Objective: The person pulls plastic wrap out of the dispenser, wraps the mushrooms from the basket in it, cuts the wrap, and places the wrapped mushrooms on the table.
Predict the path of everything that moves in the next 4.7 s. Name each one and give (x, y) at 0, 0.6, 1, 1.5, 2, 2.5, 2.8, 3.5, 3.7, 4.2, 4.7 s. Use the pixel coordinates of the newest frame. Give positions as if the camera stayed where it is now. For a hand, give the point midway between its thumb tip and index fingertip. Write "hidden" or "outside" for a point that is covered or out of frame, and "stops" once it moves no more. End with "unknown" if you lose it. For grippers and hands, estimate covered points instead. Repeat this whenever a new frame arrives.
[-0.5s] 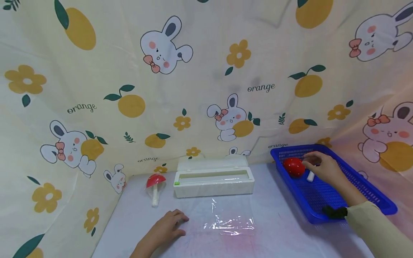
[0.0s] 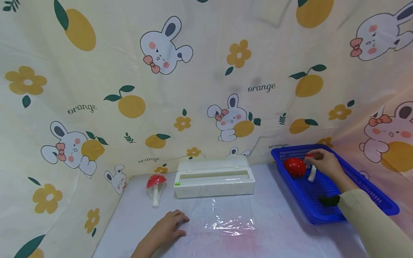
red-capped toy mushroom with white stem: (314, 164) (314, 163) (315, 163) (316, 162) (315, 159) (310, 147) (302, 141) (271, 146) (259, 152) (235, 176) (216, 205)
right hand: (310, 155) (320, 162) (319, 168) (318, 172) (318, 166) (314, 154) (306, 149) (276, 154) (265, 162) (245, 185) (230, 209)

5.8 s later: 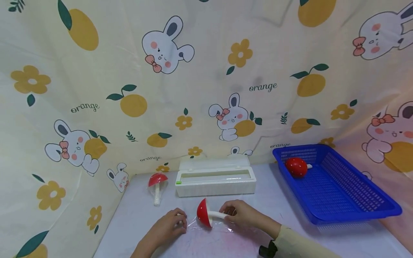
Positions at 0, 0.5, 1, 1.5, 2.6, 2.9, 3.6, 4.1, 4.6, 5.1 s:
red-capped toy mushroom with white stem: (209, 214) (208, 211) (210, 209) (211, 208) (214, 207) (213, 207) (214, 207) stops
sheet of clear plastic wrap: (220, 219) (220, 217) (221, 216) (223, 216) (226, 213) (225, 212) (220, 207) stops
left hand: (190, 230) (194, 216) (203, 206) (206, 202) (209, 205) (210, 205) (210, 206) (210, 204) stops
right hand: (226, 217) (226, 215) (226, 213) (226, 213) (254, 228) (250, 220) (234, 204) (235, 206) (234, 214) (233, 211)

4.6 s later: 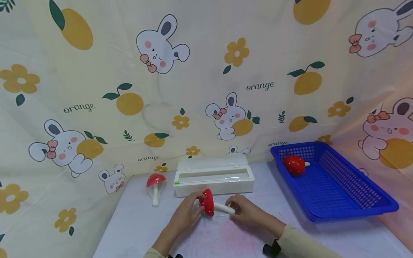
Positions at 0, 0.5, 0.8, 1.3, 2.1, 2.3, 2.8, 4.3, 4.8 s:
red-capped toy mushroom with white stem: (212, 204) (212, 203) (212, 202) (215, 200) (213, 195) (212, 193) (208, 186) (206, 167) (206, 162)
sheet of clear plastic wrap: (219, 204) (219, 203) (219, 202) (222, 200) (220, 194) (219, 189) (216, 183) (215, 167) (215, 164)
left hand: (208, 203) (207, 202) (209, 202) (212, 197) (210, 195) (209, 193) (205, 186) (202, 169) (201, 164)
right hand: (231, 213) (230, 210) (231, 211) (234, 206) (233, 199) (232, 195) (230, 187) (229, 167) (230, 162)

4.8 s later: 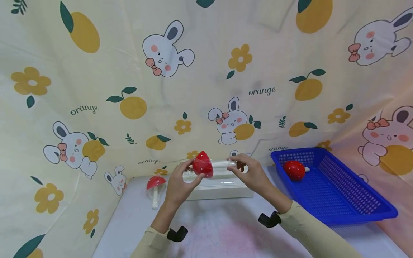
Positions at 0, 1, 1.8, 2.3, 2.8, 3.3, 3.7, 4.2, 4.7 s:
red-capped toy mushroom with white stem: (208, 165) (208, 159) (208, 182) (209, 204) (210, 208) (210, 205) (210, 203) stops
sheet of clear plastic wrap: (217, 167) (218, 162) (217, 181) (217, 198) (217, 204) (217, 206) (216, 204) (217, 203) (216, 201)
left hand: (203, 167) (203, 161) (203, 184) (206, 201) (207, 207) (206, 203) (205, 200) (205, 200) (200, 192)
right hand: (232, 165) (233, 158) (233, 183) (233, 205) (233, 212) (230, 207) (228, 210) (230, 205) (230, 202)

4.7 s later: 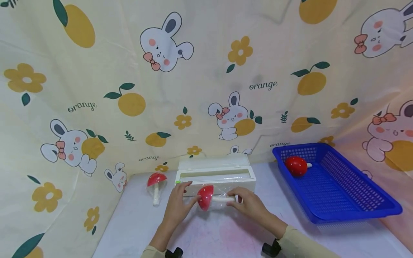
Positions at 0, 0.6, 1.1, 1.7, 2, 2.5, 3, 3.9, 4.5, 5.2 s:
red-capped toy mushroom with white stem: (210, 198) (211, 196) (209, 192) (207, 183) (207, 177) (206, 169) (205, 164) (205, 157) (204, 163) (204, 189)
sheet of clear plastic wrap: (217, 198) (217, 195) (216, 191) (215, 183) (215, 177) (214, 169) (214, 165) (213, 160) (213, 165) (214, 187)
left hand: (201, 190) (209, 196) (208, 192) (206, 184) (205, 178) (204, 169) (204, 165) (203, 158) (202, 163) (203, 187)
right hand: (231, 199) (232, 196) (230, 196) (233, 187) (231, 181) (231, 170) (231, 165) (232, 157) (234, 162) (233, 190)

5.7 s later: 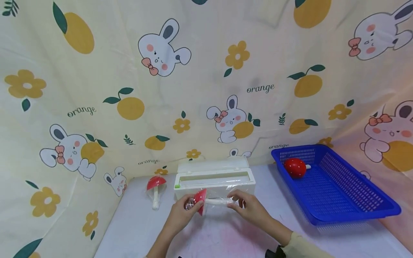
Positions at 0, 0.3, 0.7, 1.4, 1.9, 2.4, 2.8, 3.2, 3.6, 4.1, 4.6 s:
left hand: (204, 199) (204, 198) (205, 196) (207, 200) (208, 201) (207, 202) (206, 201) (194, 197) (184, 187) (186, 182) (188, 181)
right hand: (231, 202) (230, 203) (230, 203) (230, 201) (233, 203) (233, 204) (233, 204) (231, 200) (226, 190) (218, 183) (210, 179)

